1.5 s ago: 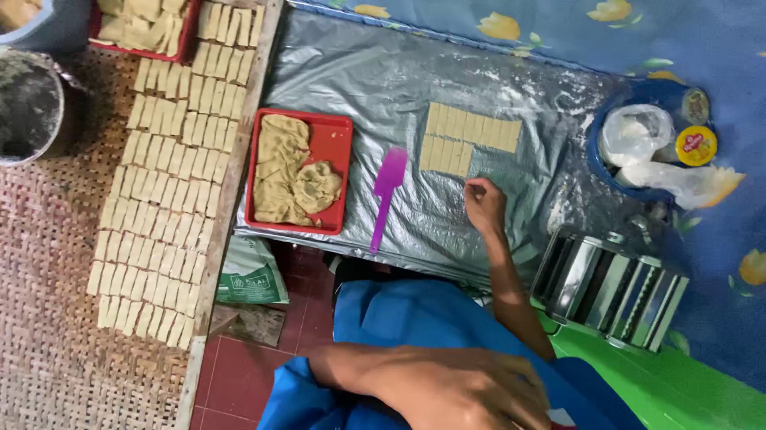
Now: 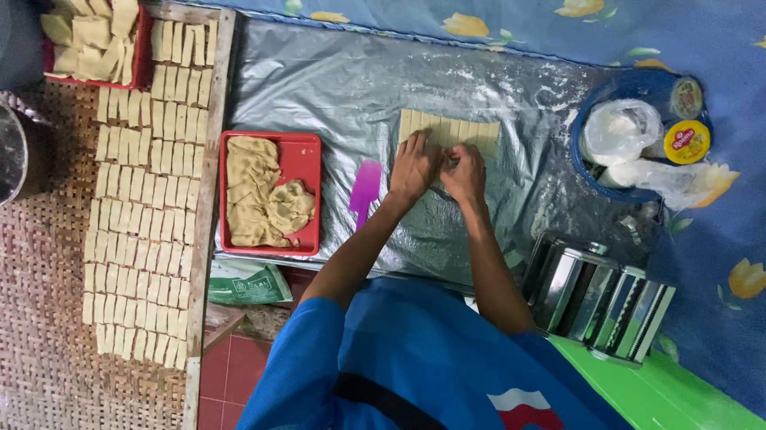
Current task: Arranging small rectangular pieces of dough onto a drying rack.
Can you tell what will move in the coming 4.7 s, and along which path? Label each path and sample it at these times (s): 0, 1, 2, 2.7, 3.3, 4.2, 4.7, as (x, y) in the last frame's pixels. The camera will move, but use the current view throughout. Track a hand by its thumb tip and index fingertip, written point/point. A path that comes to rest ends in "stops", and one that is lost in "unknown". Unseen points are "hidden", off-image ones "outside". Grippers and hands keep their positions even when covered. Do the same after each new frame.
small rectangular dough strip: hidden (465, 174) (291, 271) (115, 365) (116, 314) (120, 320) (97, 330)
small rectangular dough strip: hidden hidden (251, 293) hidden hidden hidden (134, 387)
left hand: (440, 157)/(436, 151) (441, 163)/(442, 155) (230, 275)/(246, 262) (129, 362)/(130, 356) (118, 317)/(120, 318) (128, 326)/(130, 325) (101, 396)/(124, 368)
right hand: (444, 160)/(449, 156) (474, 175)/(474, 171) (298, 269)/(279, 260) (113, 359)/(94, 354) (118, 301)/(104, 297) (102, 302)/(95, 295) (155, 341)/(152, 334)

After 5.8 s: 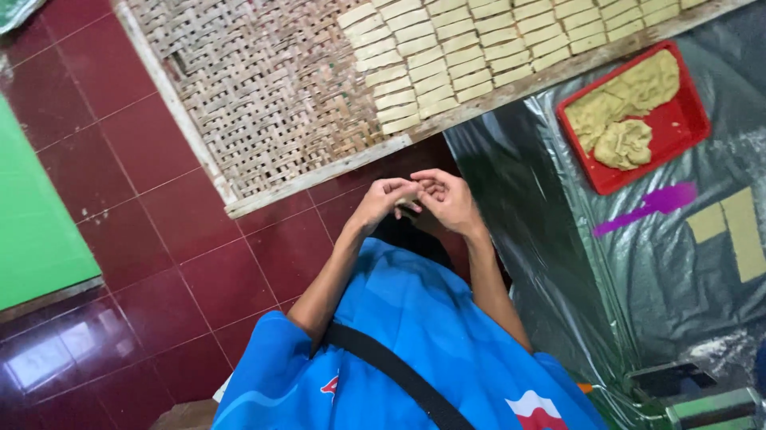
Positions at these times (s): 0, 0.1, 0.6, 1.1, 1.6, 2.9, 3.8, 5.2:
small rectangular dough strip: (415, 188) (404, 180) (359, 143) (355, 141) (353, 141) (412, 147) stops
left hand: (413, 188)/(418, 189) (404, 194)/(403, 180) (356, 151)/(359, 145) (350, 153)/(350, 152) (350, 156)/(351, 149) (409, 211)/(411, 206) (569, 277)/(566, 272) (743, 259)/(740, 255)
right hand: (420, 197)/(415, 179) (413, 185)/(409, 173) (386, 143)/(378, 138) (375, 142)/(377, 132) (377, 142)/(376, 138) (447, 227)/(451, 222) (588, 275)/(588, 270) (722, 270)/(744, 266)

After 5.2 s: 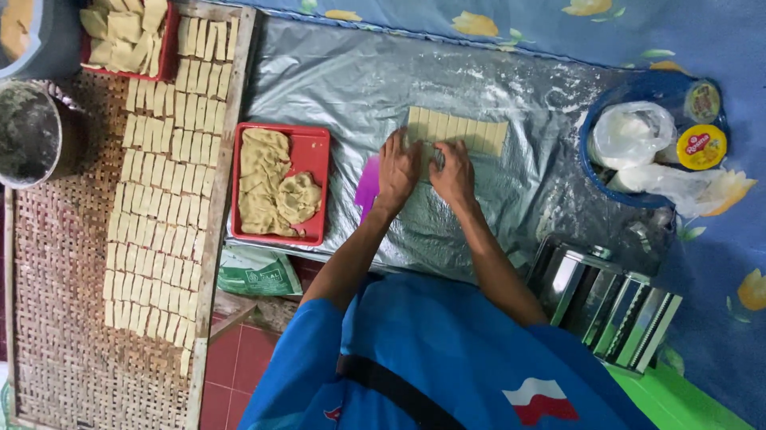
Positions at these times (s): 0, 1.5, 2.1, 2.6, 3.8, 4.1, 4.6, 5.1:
small rectangular dough strip: hidden (386, 237) (262, 320) (207, 334) (202, 341) stops
small rectangular dough strip: hidden (321, 261) hidden hidden (155, 387) (154, 380) (172, 362) (164, 365)
left hand: (420, 150)/(421, 145) (296, 236)/(313, 234) (252, 317)/(270, 307) (211, 342)/(213, 342) (123, 387)/(134, 357) (111, 386)/(124, 355) (170, 366)/(159, 358) (159, 369)/(151, 360)
right hand: (431, 162)/(434, 145) (386, 237)/(379, 235) (265, 325)/(256, 324) (203, 329)/(196, 326) (167, 361)/(165, 354) (175, 366)/(177, 357) (177, 351)/(174, 347) (174, 355)/(173, 349)

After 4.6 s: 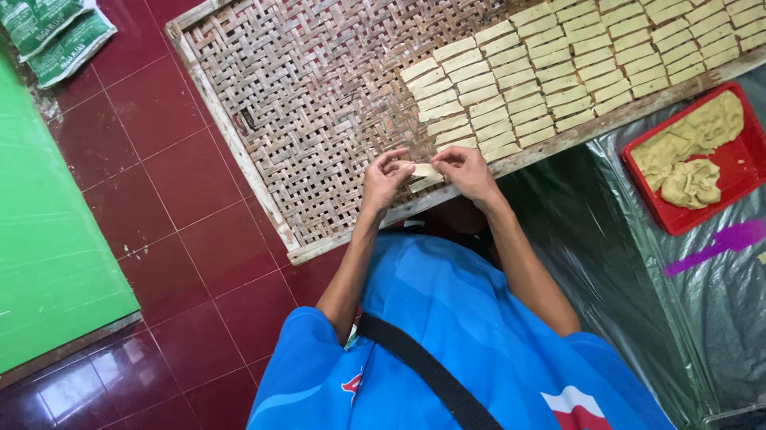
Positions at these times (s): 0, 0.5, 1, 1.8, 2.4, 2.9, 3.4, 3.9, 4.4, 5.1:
small rectangular dough strip: (423, 170) (421, 166) (420, 164) (421, 167) (420, 167) (424, 166) (447, 158) stops
left hand: (416, 170)/(405, 149) (415, 163)/(406, 144) (408, 164)/(396, 151) (410, 174)/(403, 161) (409, 173)/(402, 163) (410, 175)/(401, 163) (421, 173)/(414, 164) (610, 256)/(615, 250) outside outside
right hand: (433, 167)/(432, 161) (432, 168)/(430, 161) (434, 162)/(435, 154) (436, 163)/(436, 161) (436, 163)/(437, 161) (444, 157)/(442, 156) (529, 224)/(529, 218) (617, 290)/(616, 286) outside outside

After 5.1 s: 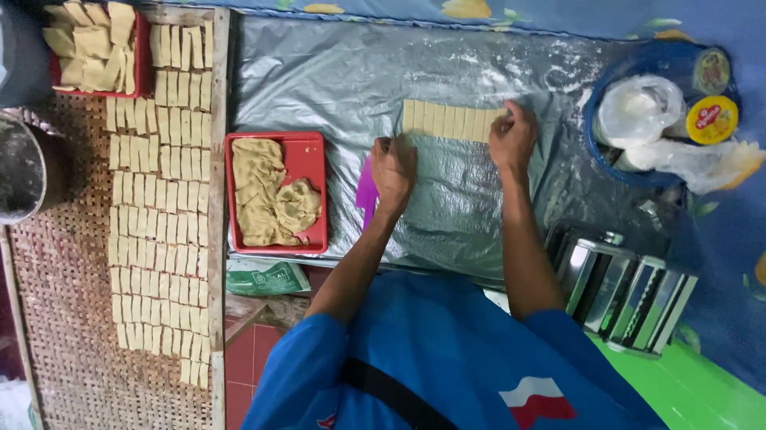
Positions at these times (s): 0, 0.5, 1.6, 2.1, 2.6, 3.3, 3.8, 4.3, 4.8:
small rectangular dough strip: (503, 117) (504, 122) (378, 233) (231, 353) (151, 370) (166, 356) (177, 356) stops
small rectangular dough strip: hidden hidden (301, 241) hidden hidden hidden hidden (131, 403) (162, 364)
left hand: (414, 152)/(404, 143) (402, 146)/(398, 145) (269, 224)/(284, 213) (226, 348)/(243, 331) (155, 375)/(152, 373) (165, 366)/(162, 366) (131, 398)/(140, 386) (98, 414)/(97, 389) (155, 374)/(157, 369)
right hand: (502, 121)/(504, 104) (504, 119)/(506, 115) (377, 237)/(382, 232) (234, 360)/(225, 349) (154, 360)/(148, 357) (159, 352)/(158, 350) (144, 358)/(143, 355) (145, 404)/(146, 392) (159, 358)/(156, 356)

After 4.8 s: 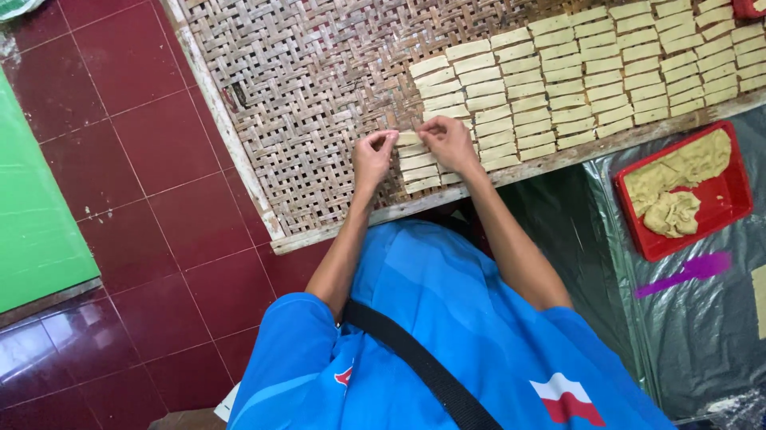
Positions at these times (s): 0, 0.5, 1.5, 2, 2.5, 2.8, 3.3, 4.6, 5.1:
left hand: (397, 135)/(396, 132) (392, 141)/(391, 135) (393, 139)/(388, 134) (394, 141)/(386, 137) (396, 141)/(388, 138) (402, 143)/(400, 140) (572, 264)/(576, 265) outside outside
right hand: (422, 137)/(421, 131) (428, 134)/(421, 130) (421, 134)/(421, 132) (441, 130)/(438, 122) (493, 182)/(493, 175) (522, 218)/(523, 211) (589, 294)/(593, 289) outside outside

